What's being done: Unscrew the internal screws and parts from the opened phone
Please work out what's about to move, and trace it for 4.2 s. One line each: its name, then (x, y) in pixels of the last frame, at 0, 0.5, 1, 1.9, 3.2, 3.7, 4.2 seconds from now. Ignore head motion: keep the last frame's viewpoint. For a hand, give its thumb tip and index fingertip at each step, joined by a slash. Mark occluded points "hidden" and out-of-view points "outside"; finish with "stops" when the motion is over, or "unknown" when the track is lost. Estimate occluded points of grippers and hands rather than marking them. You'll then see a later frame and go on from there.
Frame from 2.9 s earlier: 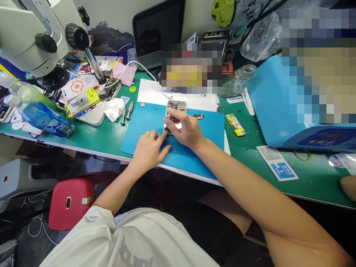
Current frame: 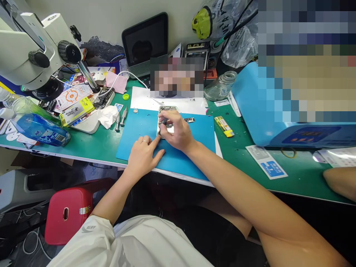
silver precision screwdriver: (165, 123) (167, 120) (174, 116) (176, 113) stops
left hand: (163, 150)/(160, 135) (164, 150)/(160, 136) (158, 143)/(155, 134) (136, 128)/(131, 135) (135, 131)/(134, 130) (134, 135)/(134, 130) (166, 163)/(167, 150)
right hand: (162, 126)/(160, 115) (164, 124)/(166, 109) (167, 121)/(175, 106) (169, 118)/(176, 105) stops

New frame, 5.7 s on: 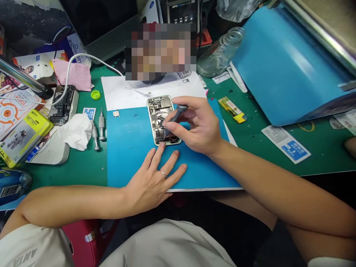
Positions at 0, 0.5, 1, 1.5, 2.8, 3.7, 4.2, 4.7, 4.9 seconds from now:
silver precision screwdriver: (176, 117) (170, 134) (98, 146) (93, 137) stops
silver precision screwdriver: (102, 125) (102, 125) (102, 125) (100, 131) (153, 165) (201, 137) (197, 123) (175, 124) (177, 124)
left hand: (172, 193)/(186, 165) (169, 195)/(184, 169) (169, 197)/(180, 171) (167, 197)/(179, 171) (169, 193)/(178, 170) (170, 194)/(183, 167) stops
right hand: (167, 126)/(171, 102) (160, 132)/(148, 129) (100, 159)/(102, 159) (99, 146)/(94, 147) (147, 168)/(138, 169) (196, 142)/(207, 124) (179, 138)/(209, 118) (167, 133)/(179, 116) (167, 134)/(179, 116)

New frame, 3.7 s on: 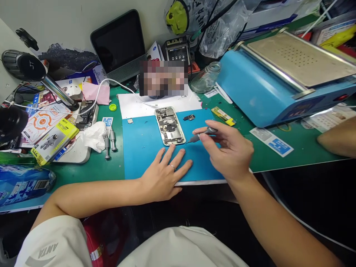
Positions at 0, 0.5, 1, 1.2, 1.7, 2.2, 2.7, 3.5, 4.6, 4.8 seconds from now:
silver precision screwdriver: (204, 133) (199, 120) (182, 125) (183, 125) (185, 126) (181, 129) (180, 130) (176, 132) stops
right hand: (200, 136)/(206, 120) (187, 132)/(205, 110) (176, 131)/(185, 114) (176, 131)/(186, 115) (179, 131)/(188, 116) (175, 133)/(179, 119) (175, 134)/(179, 118) (173, 135)/(178, 124) stops

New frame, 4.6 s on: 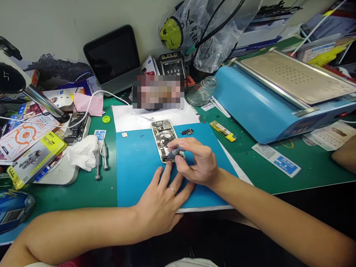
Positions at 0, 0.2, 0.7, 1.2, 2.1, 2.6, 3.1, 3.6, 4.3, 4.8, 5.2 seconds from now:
silver precision screwdriver: (176, 152) (176, 152) (174, 153) (179, 148) (181, 144) (180, 145) (181, 145) (181, 144) stops
right hand: (174, 155)/(178, 146) (172, 155)/(178, 146) (173, 155)/(179, 145) (174, 153)/(178, 140) (176, 150)/(184, 134) (175, 149)/(184, 133) (175, 149)/(183, 133) (176, 149)/(185, 133) stops

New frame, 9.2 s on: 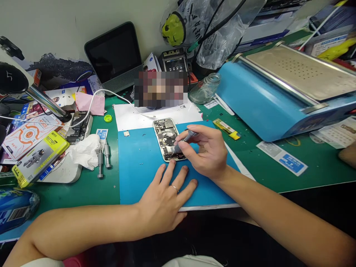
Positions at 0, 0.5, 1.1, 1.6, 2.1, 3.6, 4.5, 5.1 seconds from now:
silver precision screwdriver: (185, 138) (185, 138) (186, 138) (186, 138) (186, 138) (189, 136) (206, 125) (194, 133)
right hand: (179, 145)/(187, 129) (179, 145)/(188, 128) (180, 144)/(188, 128) (180, 144)/(189, 127) (179, 144)/(188, 128) (182, 142)/(194, 123) (197, 130)/(213, 112) (186, 138)/(197, 119)

